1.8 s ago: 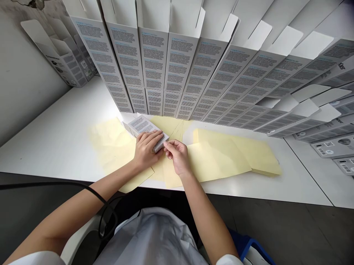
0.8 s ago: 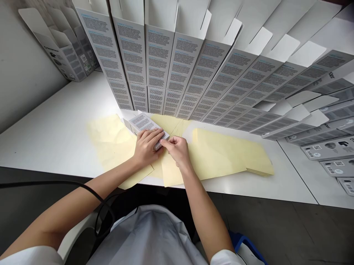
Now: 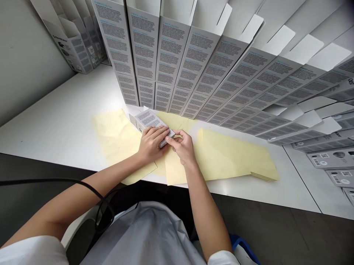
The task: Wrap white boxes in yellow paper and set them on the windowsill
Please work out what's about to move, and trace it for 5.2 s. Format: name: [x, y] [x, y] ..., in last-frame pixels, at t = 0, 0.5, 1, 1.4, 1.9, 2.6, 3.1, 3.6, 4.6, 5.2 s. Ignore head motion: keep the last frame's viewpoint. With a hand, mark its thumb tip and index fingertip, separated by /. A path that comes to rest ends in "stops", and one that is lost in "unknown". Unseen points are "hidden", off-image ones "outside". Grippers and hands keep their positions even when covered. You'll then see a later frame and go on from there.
white printed carton: [152, 124] [153, 125] [153, 124] [153, 124] [152, 124] [157, 120] [288, 135] outside [340, 142] [329, 142]
left hand: [169, 142]/[171, 131] [169, 141]/[171, 132] [168, 142]/[172, 132] [168, 142]/[171, 132] [167, 143]/[172, 130] [156, 121]/[147, 105] [273, 158]/[257, 127] [335, 178]/[334, 155] [314, 159]/[307, 147] [295, 157]/[290, 156]
right hand: [165, 138]/[170, 133] [164, 142]/[170, 134] [173, 136]/[172, 136] [171, 136]/[174, 137] [173, 135]/[170, 133] [160, 139]/[166, 120] [265, 160]/[294, 148] [327, 177]/[350, 179] unknown

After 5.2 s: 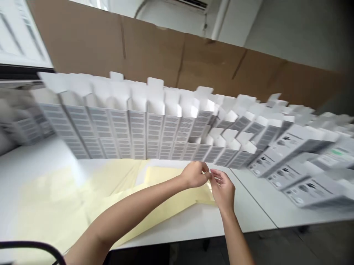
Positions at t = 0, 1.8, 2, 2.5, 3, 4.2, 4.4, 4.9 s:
white printed carton: [25, 131] [21, 125] [16, 128] outside [85, 179] [103, 175] stops
yellow backing sheet: [158, 206] [158, 206] [158, 206] [158, 206] [158, 206] [149, 209] [149, 210] [133, 216]
right hand: [210, 173]/[211, 171] [33, 145]/[45, 134] [28, 149]/[45, 136] [21, 177]/[43, 154] [95, 194]/[109, 172] [171, 205]/[174, 204] [168, 204]/[171, 197] [153, 192]/[151, 185]

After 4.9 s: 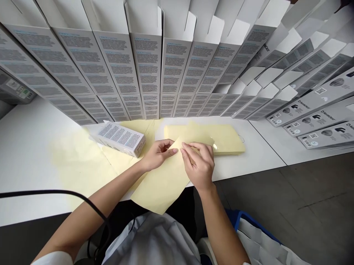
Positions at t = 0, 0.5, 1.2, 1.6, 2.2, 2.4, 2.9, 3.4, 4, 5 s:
yellow backing sheet: [169, 173] [165, 176] [165, 176] [165, 177] [167, 173] [173, 166] stops
left hand: [181, 150]/[177, 152] [178, 150]/[175, 155] [178, 151]/[174, 155] [177, 152]/[176, 156] [178, 149]/[178, 147] [178, 142]/[177, 132] [154, 145]/[151, 137] [140, 148]/[137, 135] [139, 146]/[136, 135] [137, 146]/[134, 134]
right hand: [186, 151]/[183, 145] [180, 148]/[177, 146] [180, 147]/[180, 145] [179, 147]/[181, 146] [187, 138]/[187, 141] [198, 129]/[198, 131] [185, 126]/[186, 128] [152, 132]/[151, 133] [142, 140]/[139, 139] [139, 146]/[137, 147]

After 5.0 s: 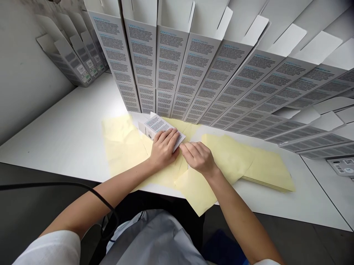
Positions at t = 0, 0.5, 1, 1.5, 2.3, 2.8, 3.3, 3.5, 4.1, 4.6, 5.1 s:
left hand: [178, 145]/[181, 133] [179, 145]/[180, 133] [178, 145]/[181, 133] [178, 146]/[180, 132] [178, 145]/[180, 132] [177, 146]/[180, 133] [177, 146]/[180, 132] [178, 146]/[180, 132] [178, 147]/[180, 132] [180, 148]/[181, 131] [158, 122]/[132, 114]
right hand: [182, 147]/[181, 147] [182, 148]/[179, 145] [184, 145]/[181, 140] [184, 147]/[178, 144] [177, 144]/[178, 137] [180, 141]/[179, 139] [180, 140]/[181, 139] [180, 140]/[180, 138] [184, 137]/[183, 139] [180, 134]/[182, 139] [181, 139]/[182, 144]

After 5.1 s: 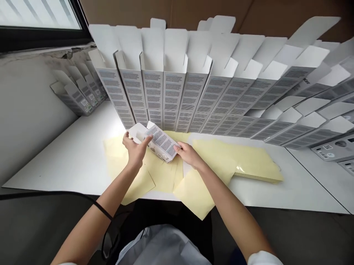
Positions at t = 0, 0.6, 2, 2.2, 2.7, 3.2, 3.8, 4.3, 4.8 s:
white printed carton: [160, 143] [200, 134] [342, 141] stops
left hand: [151, 135]/[130, 131] [212, 152]/[193, 125] [341, 158]/[326, 148] [341, 167]/[334, 163] [232, 153]/[228, 149] [146, 145]/[148, 143] [95, 127]/[94, 124] [86, 113]/[74, 109] [88, 112]/[79, 110]
right hand: [173, 147]/[174, 151] [203, 159]/[223, 133] [331, 156]/[340, 153] [328, 164]/[329, 158] [244, 163]/[239, 155] [231, 154]/[231, 150] [101, 125]/[99, 119] [89, 117]/[88, 107] [89, 120]/[94, 108]

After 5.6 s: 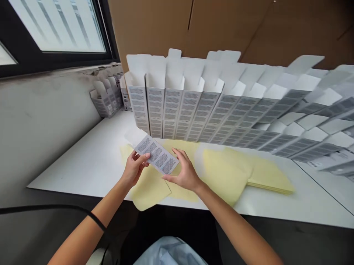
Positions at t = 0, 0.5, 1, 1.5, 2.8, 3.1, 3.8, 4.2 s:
white printed carton: [155, 155] [182, 159] [191, 155] stops
yellow backing sheet: [227, 175] [227, 175] [229, 180] [237, 182] [244, 207] [251, 218] stops
left hand: [149, 153]/[146, 149] [164, 151]/[147, 142] [234, 183]/[228, 173] [232, 168]/[225, 159] [251, 172]/[252, 168] [250, 175]/[251, 176] stops
right hand: [164, 174]/[171, 149] [184, 171]/[189, 153] [247, 178]/[248, 188] [251, 181]/[248, 174] [254, 173]/[249, 174] [251, 177]/[247, 178] stops

